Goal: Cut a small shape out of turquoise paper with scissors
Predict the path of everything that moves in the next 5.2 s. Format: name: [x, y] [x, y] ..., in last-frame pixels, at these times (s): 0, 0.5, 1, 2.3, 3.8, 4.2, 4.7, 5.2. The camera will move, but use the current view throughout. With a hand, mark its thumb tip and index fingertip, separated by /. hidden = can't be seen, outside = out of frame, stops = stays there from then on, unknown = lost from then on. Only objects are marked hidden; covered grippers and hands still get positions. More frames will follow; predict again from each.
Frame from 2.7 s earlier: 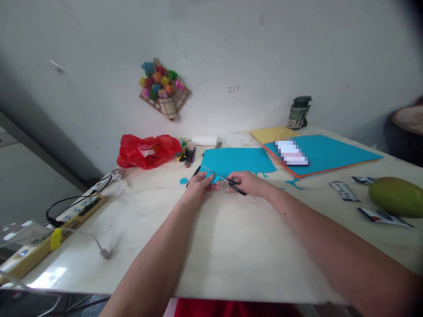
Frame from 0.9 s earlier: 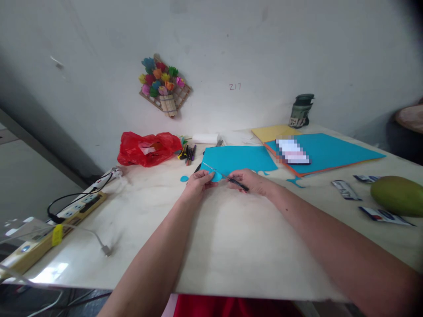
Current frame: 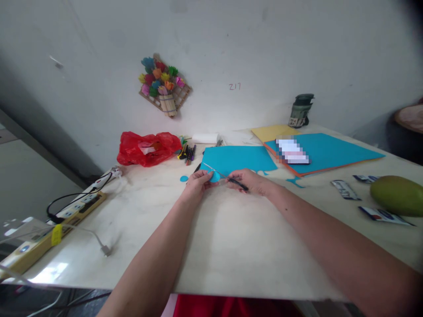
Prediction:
black-handled scissors: [228, 179] [228, 179] [233, 172] [230, 174] [233, 181] stops
right hand: [227, 181]/[227, 183] [228, 180]/[227, 183] [228, 181]/[229, 174] [224, 179]/[228, 181] [229, 186]/[231, 188] stops

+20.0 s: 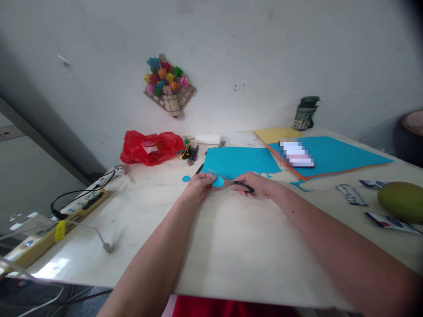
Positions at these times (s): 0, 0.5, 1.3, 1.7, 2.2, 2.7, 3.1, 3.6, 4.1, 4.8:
black-handled scissors: [233, 182] [234, 181] [236, 172] [232, 173] [234, 171] [235, 172] [235, 171] [238, 177] [238, 182] [237, 183]
small turquoise paper piece: [217, 182] [217, 180] [223, 187] [224, 187] [223, 183] [226, 188] [225, 184] [219, 181] stops
left hand: [218, 177]/[213, 179] [218, 177]/[215, 178] [225, 186]/[221, 185] [226, 185]/[221, 185] [224, 179]/[219, 182] [228, 187]/[223, 189] [226, 180]/[220, 184] [223, 178]/[219, 180] stops
right hand: [229, 188]/[233, 193] [230, 185]/[231, 190] [232, 183]/[229, 173] [229, 186]/[226, 176] [228, 183]/[228, 173] [229, 184]/[228, 173] [227, 181]/[229, 170] [234, 182]/[235, 182] [236, 188]/[236, 187] [234, 189]/[235, 189]

